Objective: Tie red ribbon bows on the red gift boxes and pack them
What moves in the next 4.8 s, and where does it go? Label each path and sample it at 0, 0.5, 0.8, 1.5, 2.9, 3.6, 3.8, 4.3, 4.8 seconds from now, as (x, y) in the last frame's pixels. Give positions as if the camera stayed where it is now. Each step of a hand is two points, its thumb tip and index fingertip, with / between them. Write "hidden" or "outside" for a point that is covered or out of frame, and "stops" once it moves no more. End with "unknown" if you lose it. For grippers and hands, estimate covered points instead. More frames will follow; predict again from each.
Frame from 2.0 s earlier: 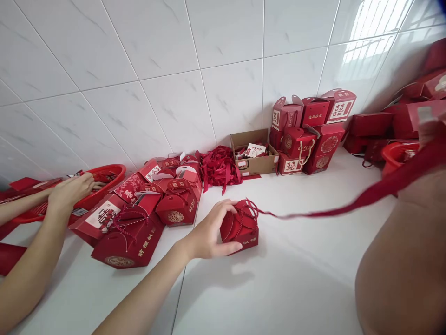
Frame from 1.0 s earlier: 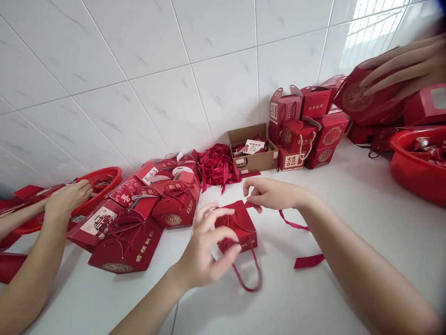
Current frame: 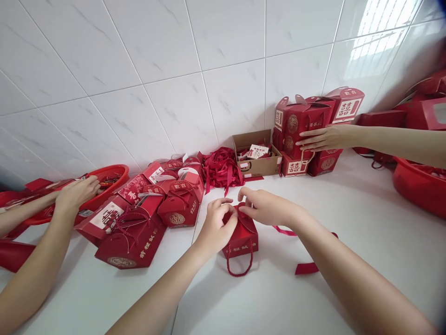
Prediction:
red satin ribbon: (281, 230) (255, 216) (250, 219) (243, 240) (246, 227) (242, 221) stops
left hand: (235, 212)/(236, 219) (229, 222)/(224, 214) (214, 217)/(212, 217) (212, 222)/(205, 215) (206, 224)/(192, 236) (210, 243)/(211, 229) (191, 221)/(194, 216) (175, 226)/(181, 217) (174, 226)/(180, 217)
right hand: (245, 207)/(239, 203) (260, 174)/(259, 184) (271, 172)/(272, 186) (225, 216)/(230, 225) (260, 219)/(278, 226) (265, 225)/(261, 219) (277, 211)/(277, 207) (285, 212)/(282, 204) (285, 212)/(291, 218)

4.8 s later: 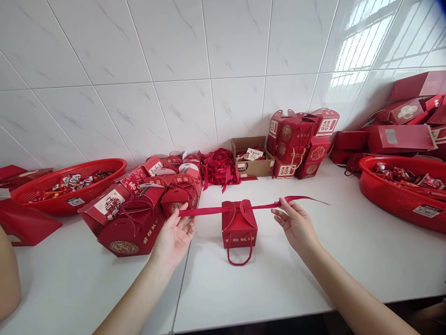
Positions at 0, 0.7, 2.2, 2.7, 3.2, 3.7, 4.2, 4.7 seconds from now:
small red gift box with rope handle: (239, 224) (239, 224) (239, 224) (239, 224) (239, 224) (239, 224) (239, 230) (241, 240)
red satin ribbon: (243, 207) (239, 204) (235, 182) (235, 186) (246, 213) (236, 214) (238, 215) (241, 220)
left hand: (180, 212)/(187, 204) (179, 171)/(185, 166) (222, 160)/(228, 161) (196, 177)/(204, 171) (220, 213)/(215, 209) (226, 214)/(207, 223) (225, 214)/(229, 221) (229, 225)/(245, 225)
right hand: (280, 200)/(284, 205) (288, 176)/(288, 180) (241, 170)/(230, 172) (277, 180)/(270, 179) (263, 204)/(263, 206) (248, 211)/(264, 219) (253, 204)/(254, 212) (243, 229)/(244, 229)

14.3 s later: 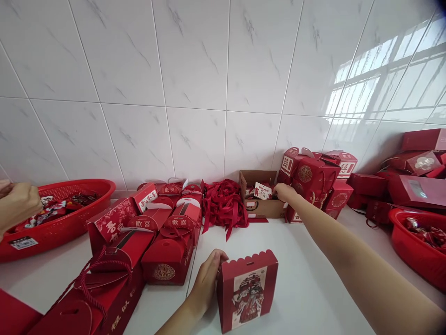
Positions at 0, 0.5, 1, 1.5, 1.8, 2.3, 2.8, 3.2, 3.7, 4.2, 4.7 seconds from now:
red scalloped gift box with illustrated front: hidden (264, 307) (264, 307) (264, 307) (264, 307) (264, 307) (264, 307) (264, 307) (264, 307) (263, 298) (283, 255)
gold strap handle with metal stud: hidden (296, 194) (275, 253) (297, 278) (291, 278) (309, 302) outside (316, 304) (301, 285) (334, 270) (289, 246)
right hand: (271, 193)/(272, 190) (300, 184)/(295, 187) (287, 267)/(278, 261) (290, 286)/(288, 278) (285, 292)/(294, 284) (316, 310)/(325, 322) outside (307, 297)/(311, 297) (301, 283)/(304, 288) (326, 251)/(322, 252) (286, 242)/(286, 246)

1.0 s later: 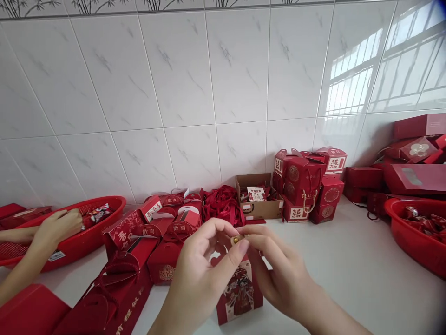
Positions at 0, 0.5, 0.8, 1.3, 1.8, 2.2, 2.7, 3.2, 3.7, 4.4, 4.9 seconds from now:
red scalloped gift box with illustrated front: (239, 288) (239, 288) (239, 288) (239, 288) (239, 288) (239, 288) (239, 288) (240, 284) (247, 244) (251, 254) (244, 247)
gold strap handle with metal stud: (238, 242) (251, 258) (248, 260) (253, 273) (259, 294) (257, 274) (256, 264) (284, 252) (259, 239) (264, 224) (261, 244)
left hand: (247, 242)/(239, 240) (239, 257)/(241, 262) (240, 258)/(236, 261) (241, 269)/(254, 267) (255, 279)/(255, 282) (252, 262)/(262, 255) (251, 254)/(252, 261) (239, 275)/(233, 244) (235, 225)/(225, 207) (245, 241)/(245, 240) (247, 257)/(227, 267)
right hand: (253, 254)/(238, 247) (246, 265)/(242, 258) (244, 271)/(246, 263) (261, 280)/(260, 284) (259, 296)/(264, 294) (255, 270)/(258, 271) (254, 262)/(258, 267) (276, 237)/(279, 240) (255, 235)/(258, 239) (262, 230)/(269, 231) (260, 256)/(264, 230)

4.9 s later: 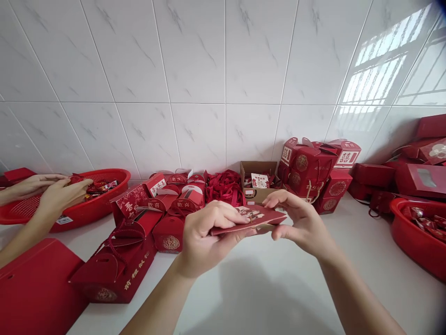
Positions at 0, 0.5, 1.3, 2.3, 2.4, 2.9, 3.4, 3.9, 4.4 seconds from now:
red scalloped gift box with illustrated front: (251, 221) (251, 238) (258, 234) (252, 244) (253, 243) (256, 241) (256, 247) (255, 237) (254, 241)
gold strap handle with metal stud: (267, 221) (288, 215) (292, 242) (288, 238) (286, 238) (291, 238) (296, 250) (292, 254) (289, 245)
left hand: (252, 232)/(233, 238) (247, 229)/(236, 223) (267, 250)/(271, 256) (262, 246)/(264, 250) (262, 246)/(264, 251) (264, 250)/(265, 254) (268, 251)/(264, 248) (257, 243)/(256, 251) (257, 237)/(254, 220)
right hand: (264, 233)/(270, 210) (310, 215)/(314, 211) (280, 237)/(274, 227) (282, 233)/(269, 238) (282, 233)/(269, 239) (285, 232)/(275, 242) (290, 246)/(279, 253) (279, 250)/(277, 250) (286, 242)/(281, 239)

